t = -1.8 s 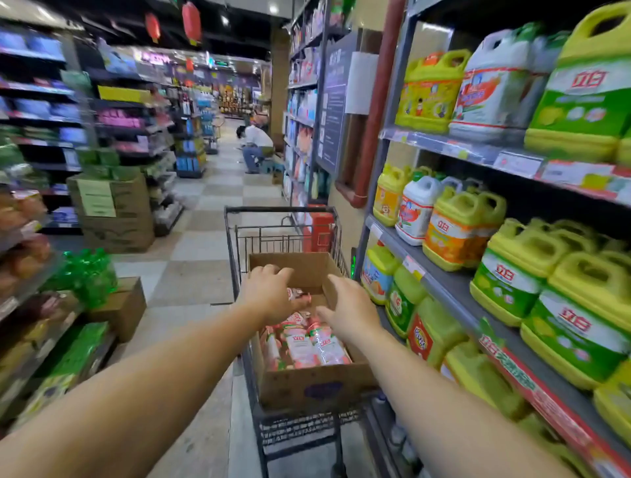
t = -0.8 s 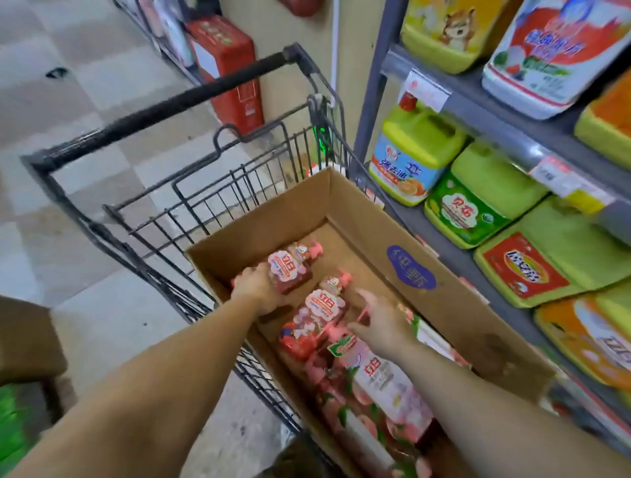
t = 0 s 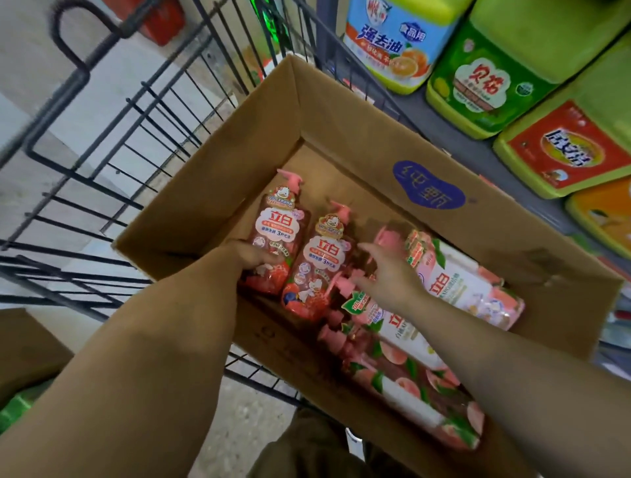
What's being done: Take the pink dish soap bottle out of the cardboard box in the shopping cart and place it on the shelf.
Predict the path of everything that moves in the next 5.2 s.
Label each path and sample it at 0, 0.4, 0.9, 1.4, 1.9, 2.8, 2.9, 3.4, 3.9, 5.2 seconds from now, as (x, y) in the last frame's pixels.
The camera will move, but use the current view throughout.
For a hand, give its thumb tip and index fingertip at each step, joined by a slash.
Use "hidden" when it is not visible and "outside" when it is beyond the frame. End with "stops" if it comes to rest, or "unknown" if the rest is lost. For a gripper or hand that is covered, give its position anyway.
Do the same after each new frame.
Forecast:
pink strawberry dish soap pump bottle: (276, 235) (287, 233) (416, 233) outside hidden hidden hidden hidden hidden hidden
left hand: (292, 263)/(272, 256) (298, 266)/(278, 253) (404, 295)/(375, 239) outside unknown
right hand: (351, 276)/(359, 240) (338, 273)/(352, 243) (425, 244)/(461, 191) unknown

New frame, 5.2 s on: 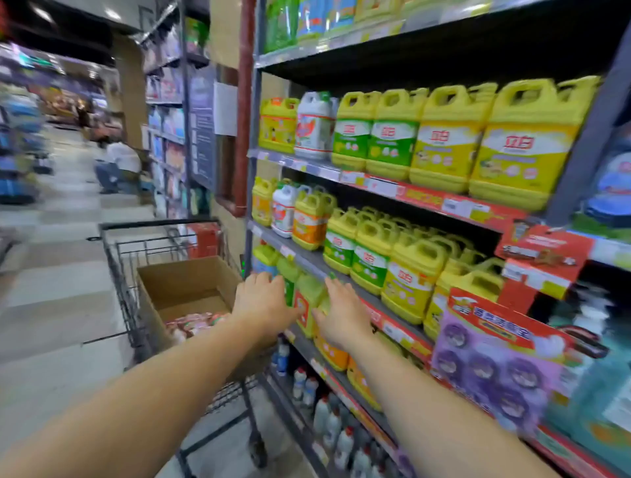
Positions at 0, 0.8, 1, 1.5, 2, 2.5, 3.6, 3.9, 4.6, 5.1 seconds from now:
pink strawberry dish soap pump bottle: (193, 318) (193, 318) (193, 318) (193, 318) (191, 322) (189, 312) (285, 298) (393, 360) outside outside
left hand: (309, 305)/(281, 281) (198, 300)/(180, 285) (193, 299)/(176, 289) (181, 308)/(173, 307) (173, 329)/(175, 332) (177, 317)/(180, 319) (243, 305)/(269, 308) (295, 376)/(351, 378) outside unknown
right hand: (311, 304)/(327, 278) (230, 293)/(238, 280) (226, 296)/(233, 284) (209, 311)/(220, 307) (200, 317)/(213, 316) (200, 315)/(213, 316) (268, 275)/(316, 287) (350, 330)/(432, 342) unknown

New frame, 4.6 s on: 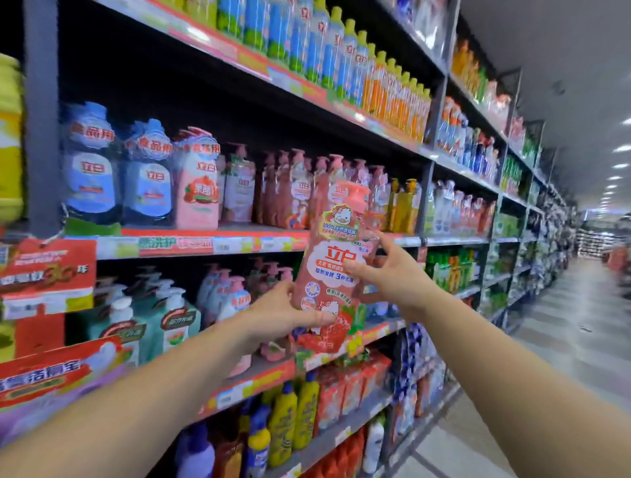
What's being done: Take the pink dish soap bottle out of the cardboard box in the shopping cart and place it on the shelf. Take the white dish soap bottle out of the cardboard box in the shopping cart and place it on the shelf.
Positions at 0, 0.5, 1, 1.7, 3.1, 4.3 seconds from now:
pink strawberry dish soap pump bottle: (332, 179) (332, 179) (332, 179) (336, 198) hidden hidden
pink strawberry dish soap pump bottle: (333, 271) (308, 176) (292, 192) (305, 194) hidden hidden
left hand: (339, 318)/(322, 300) (321, 204)/(308, 194) (308, 217)/(294, 217) (319, 219)/(307, 216) unknown
right hand: (344, 264)/(356, 237) (320, 175)/(332, 150) (332, 186)/(333, 173) (333, 216)/(340, 207) unknown

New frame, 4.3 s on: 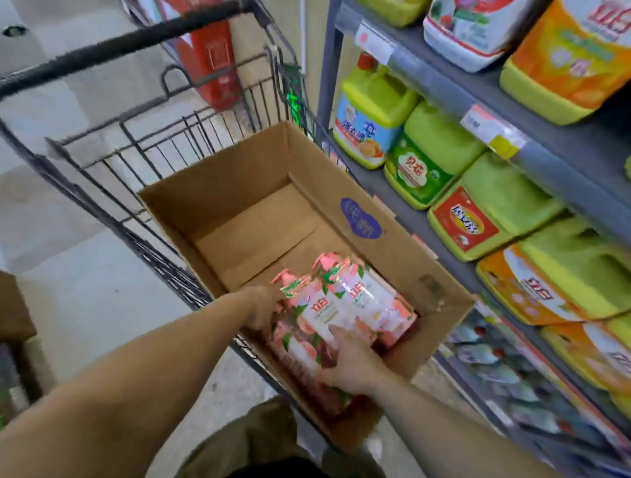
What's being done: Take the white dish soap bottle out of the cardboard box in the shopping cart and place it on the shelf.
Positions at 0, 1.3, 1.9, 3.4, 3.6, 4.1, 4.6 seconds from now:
white-label peach dish soap pump bottle: (323, 315) (576, 288) hidden hidden hidden hidden hidden
left hand: (273, 334)/(279, 311) (504, 375)/(529, 333) unknown
right hand: (311, 374)/(329, 326) (574, 330)/(588, 292) unknown

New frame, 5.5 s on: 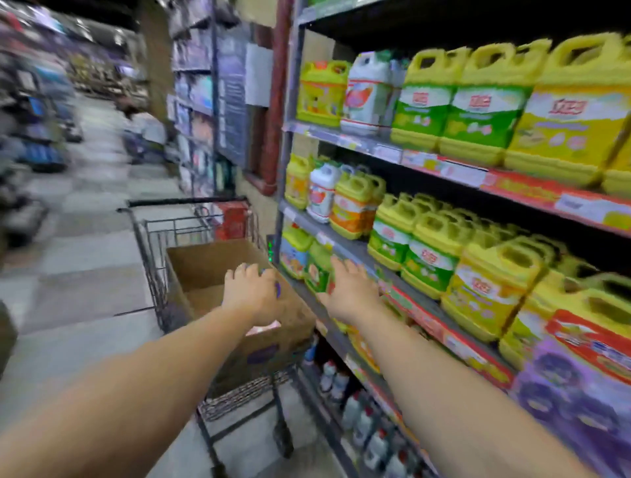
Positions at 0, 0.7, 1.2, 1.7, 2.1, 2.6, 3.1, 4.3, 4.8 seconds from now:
white-label peach dish soap pump bottle: hidden (242, 308) (234, 320) (233, 321) (242, 297) (306, 259) (600, 342) hidden hidden
left hand: (288, 300)/(271, 277) (248, 312)/(223, 303) (249, 334)/(236, 340) (250, 326)/(242, 341) (243, 316)/(240, 317) (294, 293)/(299, 282) (543, 419)/(554, 366) unknown
right hand: (317, 292)/(333, 255) (269, 301)/(275, 284) (246, 319)/(253, 310) (228, 316)/(240, 316) (245, 292)/(250, 295) (307, 258)/(328, 251) (581, 358)/outside unknown

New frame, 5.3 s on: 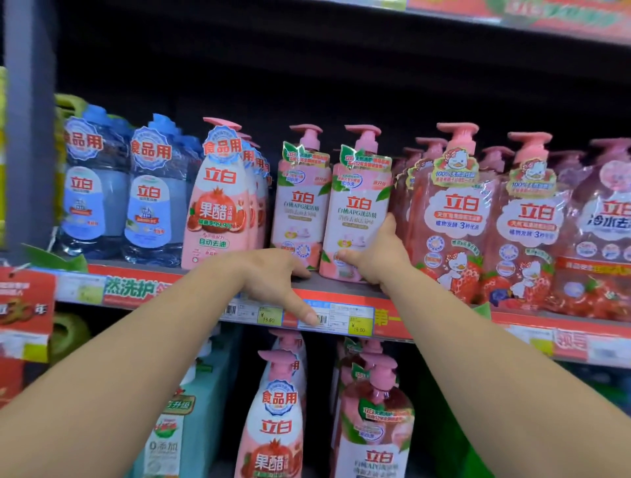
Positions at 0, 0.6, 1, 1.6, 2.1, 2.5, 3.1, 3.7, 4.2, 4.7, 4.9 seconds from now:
white-label peach dish soap pump bottle: hidden hidden hidden hidden hidden hidden outside outside outside outside (90, 236)
left hand: (318, 318)/(309, 270) (317, 318)/(308, 269) (244, 290)/(240, 246) unknown
right hand: (337, 251)/(388, 213) (342, 251)/(392, 219) (276, 250)/(307, 221) unknown

